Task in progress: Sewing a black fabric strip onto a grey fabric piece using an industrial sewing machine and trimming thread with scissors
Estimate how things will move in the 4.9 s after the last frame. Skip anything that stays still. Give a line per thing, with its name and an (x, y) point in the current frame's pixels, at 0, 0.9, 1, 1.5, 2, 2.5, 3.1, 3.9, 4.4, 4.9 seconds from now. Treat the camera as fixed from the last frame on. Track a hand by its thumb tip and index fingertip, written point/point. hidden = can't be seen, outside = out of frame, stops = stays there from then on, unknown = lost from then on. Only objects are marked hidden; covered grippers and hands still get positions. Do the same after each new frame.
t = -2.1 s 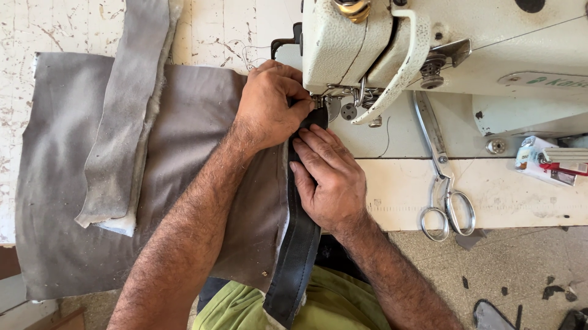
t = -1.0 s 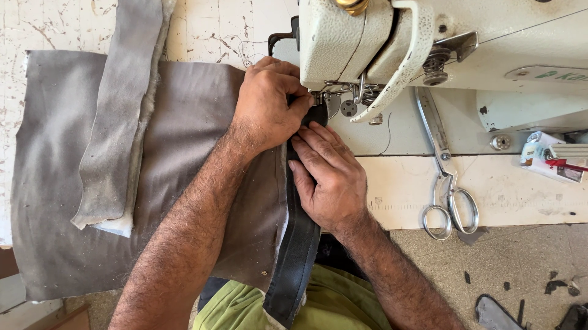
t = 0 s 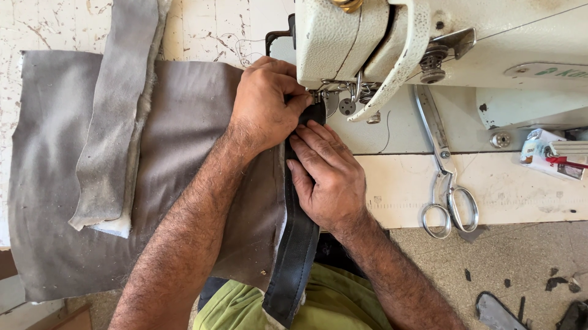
grey fabric panel with black edge strip: (168, 166) (168, 166) (168, 166) (167, 165) (169, 165) (168, 165) (169, 164) (145, 167) (158, 163) (177, 163)
left hand: (308, 98)/(310, 96) (306, 95)/(304, 101) (303, 95)/(302, 99) (304, 95)/(301, 97) (307, 95)/(305, 98) (307, 95)/(304, 99) (304, 95)/(302, 99) (304, 92)/(301, 95) (291, 100)/(297, 104) (292, 102)/(301, 105)
right hand: (290, 156)/(291, 137) (291, 156)/(290, 136) (291, 156)/(291, 136) (291, 157)/(291, 137) (291, 157)/(291, 137) (290, 156)/(290, 137) (290, 157)/(290, 137) (279, 157)/(278, 138) (272, 151)/(270, 133) (269, 148)/(271, 131)

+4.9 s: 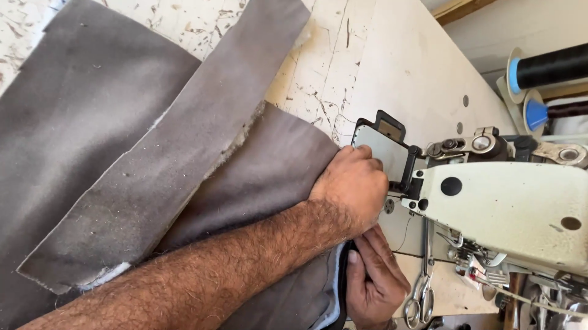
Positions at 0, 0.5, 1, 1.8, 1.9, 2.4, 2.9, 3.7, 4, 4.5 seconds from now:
grey fabric panel with black edge strip: (202, 211) (206, 203) (220, 218) (230, 220) (234, 224) (241, 226) (247, 227) (258, 232) (267, 241) (314, 290)
left hand: (368, 200)/(369, 202) (377, 198)/(372, 198) (385, 202)/(382, 201) (387, 200)/(384, 201) (386, 201)/(383, 201) (387, 201)/(383, 201) (386, 203)/(384, 201) (387, 203)/(384, 203) (390, 215)/(382, 213) (414, 281)/(414, 271)
right hand: (356, 251)/(360, 233) (396, 247)/(400, 237) (377, 202)/(378, 209) (385, 197)/(385, 213) (391, 196)/(391, 211) (395, 199)/(396, 210) (410, 206)/(412, 200) (385, 217)/(382, 227) (407, 241)/(405, 244) (382, 279)/(379, 268)

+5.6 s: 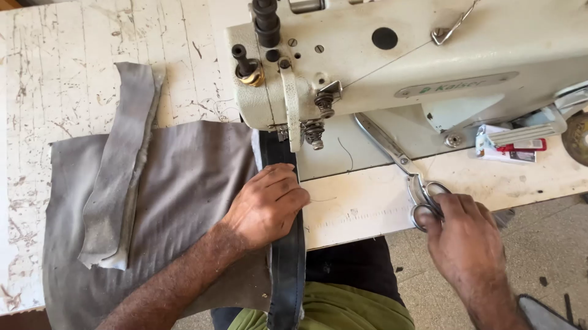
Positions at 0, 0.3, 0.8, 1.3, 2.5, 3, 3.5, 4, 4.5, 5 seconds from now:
metal tailor scissors: (405, 163) (418, 207) (368, 273) (357, 253) (396, 224) (392, 160) stops
grey fabric panel with black edge strip: (176, 218) (185, 214) (189, 212) (183, 212) (162, 212) (142, 217) (182, 232) (209, 175) stops
left hand: (292, 190)/(301, 200) (317, 202)/(316, 211) (321, 195)/(325, 205) (310, 196)/(319, 203) (292, 190)/(298, 193) (240, 158)/(248, 162) (235, 141)/(239, 140) (263, 143)/(269, 140) (261, 134)/(272, 136) (260, 130)/(271, 136)
right hand: (419, 219)/(433, 197) (426, 263)/(431, 247) (383, 301)/(380, 318) (371, 298)/(364, 292) (386, 270)/(401, 267) (275, 198)/(264, 184) (248, 188)/(247, 168) (260, 183)/(260, 167) stops

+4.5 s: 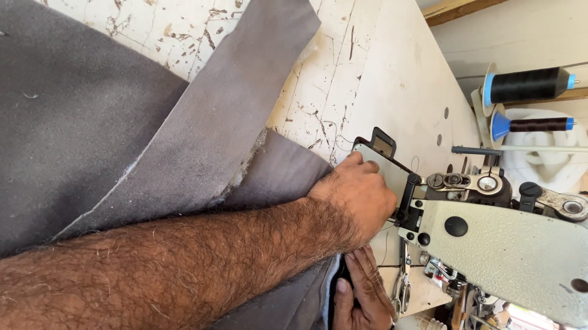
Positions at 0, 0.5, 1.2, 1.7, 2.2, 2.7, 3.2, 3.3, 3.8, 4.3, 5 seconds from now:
grey fabric panel with black edge strip: (234, 197) (235, 194) (235, 189) (236, 186) (235, 186) (233, 186) (233, 186) (233, 186) (233, 185) (232, 185) (221, 186)
left hand: (364, 215)/(368, 220) (368, 211)/(368, 220) (363, 209)/(365, 215) (362, 207)/(363, 213) (362, 208)/(363, 212) (359, 209)/(362, 213) (364, 210)/(363, 213) (362, 210)/(362, 213) (361, 208)/(361, 211) (363, 212)/(362, 215) (355, 211)/(349, 217)

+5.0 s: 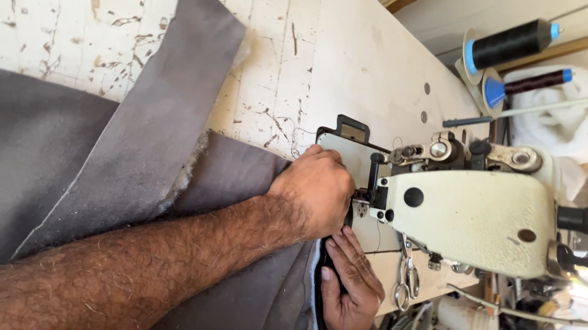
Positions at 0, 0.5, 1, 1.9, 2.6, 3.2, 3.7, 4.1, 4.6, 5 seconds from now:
grey fabric panel with black edge strip: (193, 197) (176, 210) (165, 208) (132, 294) outside (62, 209) stops
left hand: (333, 203)/(329, 211) (341, 209)/(329, 215) (341, 208)/(329, 215) (351, 210)/(347, 212) (304, 219)/(301, 227) (324, 235)/(321, 241) (318, 209)/(318, 211) (317, 206)/(333, 203) (314, 210)/(328, 202) (314, 211)/(329, 203)
right hand: (326, 267)/(330, 244) (332, 279)/(331, 255) (335, 278)/(334, 253) (340, 284)/(341, 257) (243, 307)/(249, 274) (322, 279)/(326, 258) (309, 253)/(310, 248) (304, 251)/(301, 246) stops

